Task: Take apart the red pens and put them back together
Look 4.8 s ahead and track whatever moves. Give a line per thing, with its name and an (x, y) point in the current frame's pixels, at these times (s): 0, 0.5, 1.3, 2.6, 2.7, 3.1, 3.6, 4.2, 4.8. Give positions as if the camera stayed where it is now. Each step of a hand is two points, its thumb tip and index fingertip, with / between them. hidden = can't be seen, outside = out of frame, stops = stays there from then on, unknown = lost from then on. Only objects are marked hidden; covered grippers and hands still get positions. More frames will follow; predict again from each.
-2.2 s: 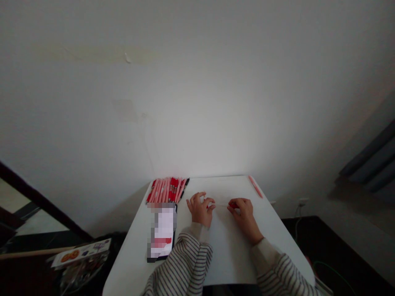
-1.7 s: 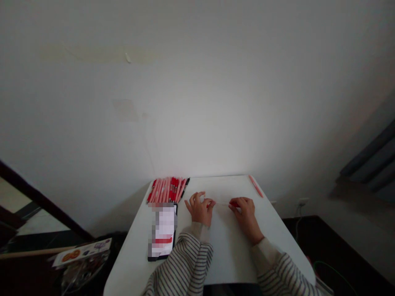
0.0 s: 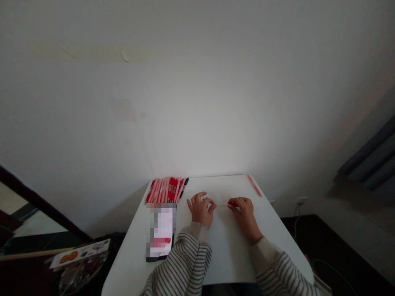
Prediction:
red rubber pen grip: hidden hidden (205, 200) (205, 202) (205, 202) (207, 202) (210, 201) (213, 202) (217, 203)
left hand: (214, 206)/(214, 205) (213, 205)/(214, 206) (215, 205)/(214, 205) (207, 206)/(204, 203) (208, 206)/(204, 203) (208, 204)/(205, 204) (207, 203)/(208, 202) (209, 202)/(210, 201) (214, 203)/(214, 201)

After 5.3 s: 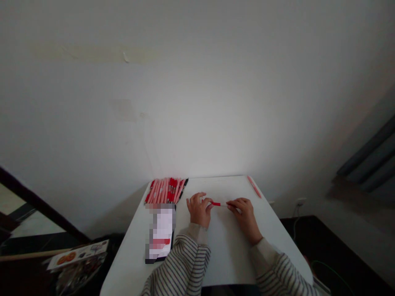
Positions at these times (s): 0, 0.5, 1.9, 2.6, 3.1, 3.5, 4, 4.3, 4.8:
pen upper body with red clip: (232, 206) (234, 205) (235, 204) (236, 204) (240, 203) (241, 203) stops
clear pen barrel tube: (222, 205) (224, 203) (225, 201) (226, 200) (230, 199) (231, 198) (232, 198) stops
red rubber pen grip: (216, 204) (218, 202) (220, 199) (220, 198) (224, 197) (226, 197) (227, 197) (227, 198) (229, 201)
red ink refill: hidden hidden (203, 203) (207, 204) (209, 202) (210, 202) (210, 202) (210, 203) (212, 204)
left hand: (211, 204)/(213, 203) (209, 206)/(210, 200) (201, 209)/(201, 210) (202, 209)/(203, 210) (198, 205)/(200, 207) stops
right hand: (228, 206)/(227, 203) (230, 205)/(229, 202) (232, 203)/(231, 201) (233, 203)/(231, 201) (238, 202)/(236, 199) (239, 201)/(237, 199) (240, 201)/(238, 199) stops

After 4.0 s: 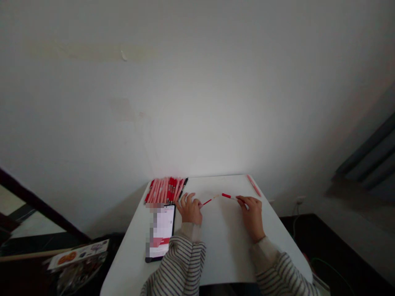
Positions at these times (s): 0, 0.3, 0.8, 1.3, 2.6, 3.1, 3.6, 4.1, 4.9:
pen upper body with red clip: (241, 201) (241, 202) (243, 201) (239, 201) (233, 204) (232, 206) (233, 205) stops
clear pen barrel tube: (231, 197) (231, 197) (233, 200) (230, 202) (224, 203) (222, 206) (224, 204) (226, 201) (226, 201)
red rubber pen grip: (226, 196) (226, 197) (228, 200) (225, 203) (219, 203) (216, 206) (217, 203) (220, 199) (220, 199)
left hand: (198, 205)/(200, 206) (198, 205)/(201, 207) (197, 205)/(201, 207) (202, 206)/(205, 208) (209, 206)/(210, 202) (207, 205)/(210, 205) (206, 205)/(209, 202) (203, 209)/(202, 205) (200, 207)/(200, 207)
right hand: (240, 200)/(237, 197) (239, 199)/(237, 198) (242, 200)/(239, 197) (237, 200)/(234, 198) (230, 204)/(228, 202) (228, 206)/(226, 203) (229, 205)/(227, 203) (232, 202)/(231, 200) (232, 203)/(230, 201)

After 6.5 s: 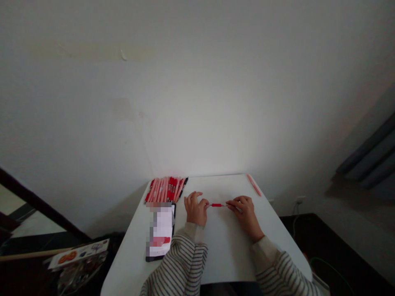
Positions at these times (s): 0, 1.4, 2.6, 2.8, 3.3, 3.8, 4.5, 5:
left hand: (205, 205)/(208, 205) (194, 205)/(196, 202) (206, 201)/(204, 204) (207, 201)/(204, 204) (208, 201)/(207, 206) (205, 200)/(207, 205) (206, 200)/(207, 202) (206, 199)/(206, 200)

